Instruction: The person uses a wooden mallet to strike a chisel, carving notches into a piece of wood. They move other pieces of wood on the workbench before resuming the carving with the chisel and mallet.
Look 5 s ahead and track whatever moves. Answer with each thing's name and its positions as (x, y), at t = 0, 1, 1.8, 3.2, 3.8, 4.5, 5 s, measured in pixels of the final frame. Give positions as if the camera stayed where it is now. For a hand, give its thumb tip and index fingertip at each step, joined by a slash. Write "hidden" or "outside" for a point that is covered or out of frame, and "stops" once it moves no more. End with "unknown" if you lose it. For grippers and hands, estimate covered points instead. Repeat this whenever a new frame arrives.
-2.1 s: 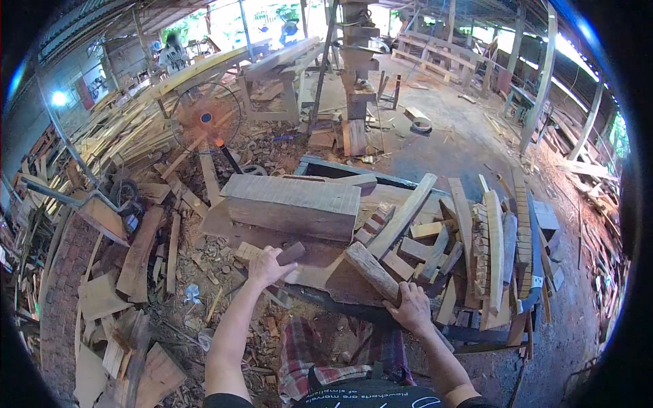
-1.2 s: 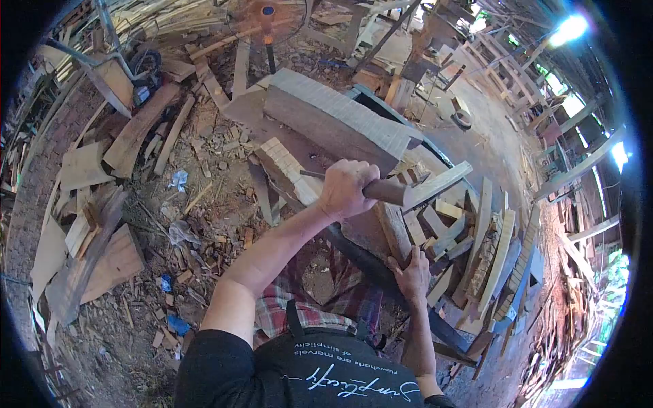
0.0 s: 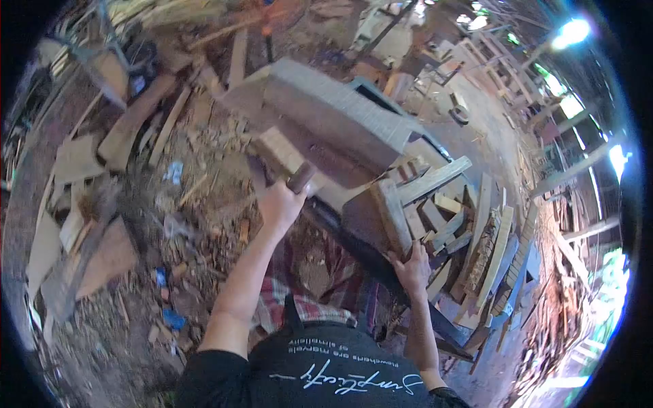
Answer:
wooden-handled chisel: (293, 185) (277, 168) (259, 166) (333, 183) (347, 149) (342, 128) (347, 128)
long wooden club mallet: (401, 239) (402, 242) (403, 244) (434, 241) (447, 243) (490, 206) (470, 148)
small notched wood piece: (288, 161) (319, 159) (313, 175) (306, 173) stops
left hand: (307, 189)/(287, 188) (284, 172)/(288, 155) (264, 173)/(283, 152) (345, 194)/(346, 179) (362, 148)/(353, 139) (356, 125)/(345, 120) (358, 123)/(348, 119)
right hand: (391, 255)/(412, 245) (392, 261)/(412, 247) (391, 254)/(412, 247) (423, 267)/(423, 250) (431, 273)/(427, 258) (469, 225)/(463, 205) (448, 178)/(459, 156)

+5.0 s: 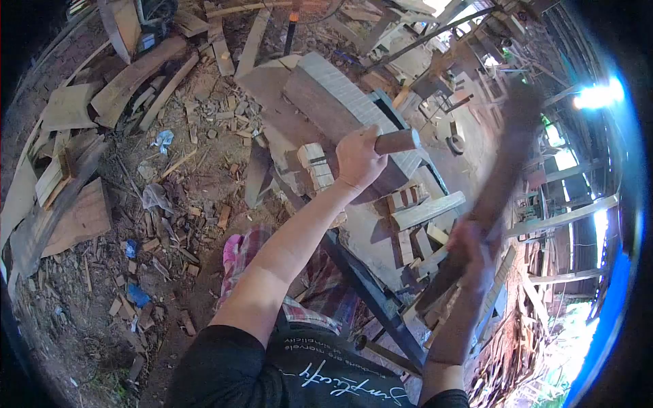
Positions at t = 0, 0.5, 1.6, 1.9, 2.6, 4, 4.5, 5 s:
wooden-handled chisel: (371, 147) (369, 144) (369, 156) (370, 156) (369, 155) (357, 148) (360, 137) (361, 141)
long wooden club mallet: (490, 204) (499, 222) (524, 260) (461, 232) (519, 258) (476, 242) (437, 213) (418, 209)
left hand: (383, 144)/(376, 138) (381, 142)/(375, 137) (378, 158)/(374, 149) (379, 155)/(374, 149) (376, 152)/(373, 149) (373, 149)/(367, 143) (373, 137)/(365, 130) (374, 144)/(367, 135)
right hand: (466, 227)/(476, 206) (486, 235)/(474, 224) (507, 249)/(507, 229) (453, 243)/(450, 233) (510, 246)/(502, 230) (439, 266)/(453, 240) (440, 230)/(447, 218) (421, 227)/(436, 207)

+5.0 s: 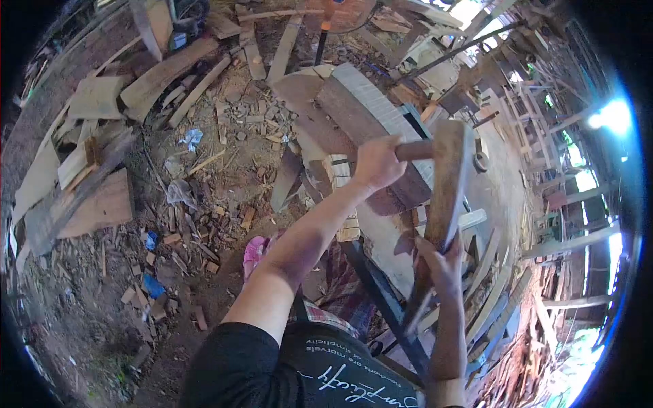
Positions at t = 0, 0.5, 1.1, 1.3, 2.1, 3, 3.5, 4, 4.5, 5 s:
wooden-handled chisel: (392, 154) (398, 165) (392, 158) (392, 158) (393, 163) (397, 165) (402, 166) (411, 167) (411, 158) (384, 139)
long wooden club mallet: (442, 222) (447, 225) (519, 258) (445, 234) (523, 274) (538, 297) (533, 291) (445, 254) (420, 286) (435, 243)
left hand: (403, 157)/(398, 149) (405, 168)/(401, 158) (402, 160)/(400, 153) (404, 163)/(402, 156) (402, 166)/(401, 156) (411, 167)/(404, 159) (410, 169)/(409, 159) (414, 170)/(414, 159) (419, 162)/(416, 151) (408, 150)/(398, 147)
right hand: (444, 240)/(459, 221) (433, 244)/(442, 230) (521, 250)/(508, 240) (456, 248)/(462, 234) (512, 259)/(506, 247) (560, 300)/(551, 259) (537, 277)/(518, 266) (430, 266)/(442, 253) (407, 298)/(421, 289) (415, 262)/(434, 254)

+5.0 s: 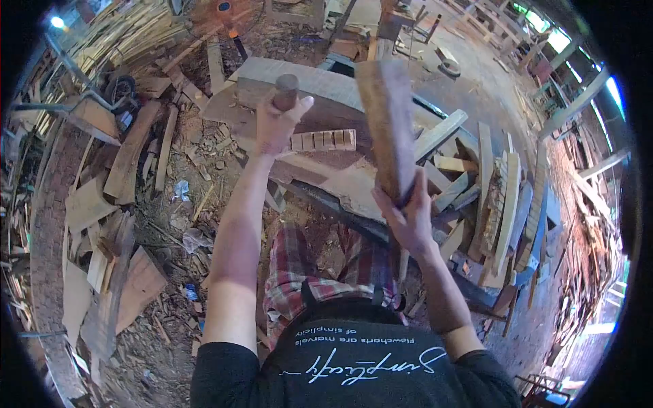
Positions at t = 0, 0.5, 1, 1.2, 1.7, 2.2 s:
wooden-handled chisel: (282, 106) (235, 119) (310, 128) (406, 174) (385, 162) (397, 157)
long wooden club mallet: (396, 168) (368, 192) (433, 198) (449, 173) (439, 197) (439, 197)
left hand: (309, 100)/(299, 104) (248, 97)/(237, 102) (336, 132)/(326, 127) (414, 179)/(422, 172) (385, 158)/(397, 160) (377, 153)/(395, 150)
right hand: (377, 198)/(398, 181) (357, 205)/(376, 183) (421, 197)/(437, 188) (437, 184)/(459, 173) (444, 257)/(449, 249) (412, 372)/(413, 373)

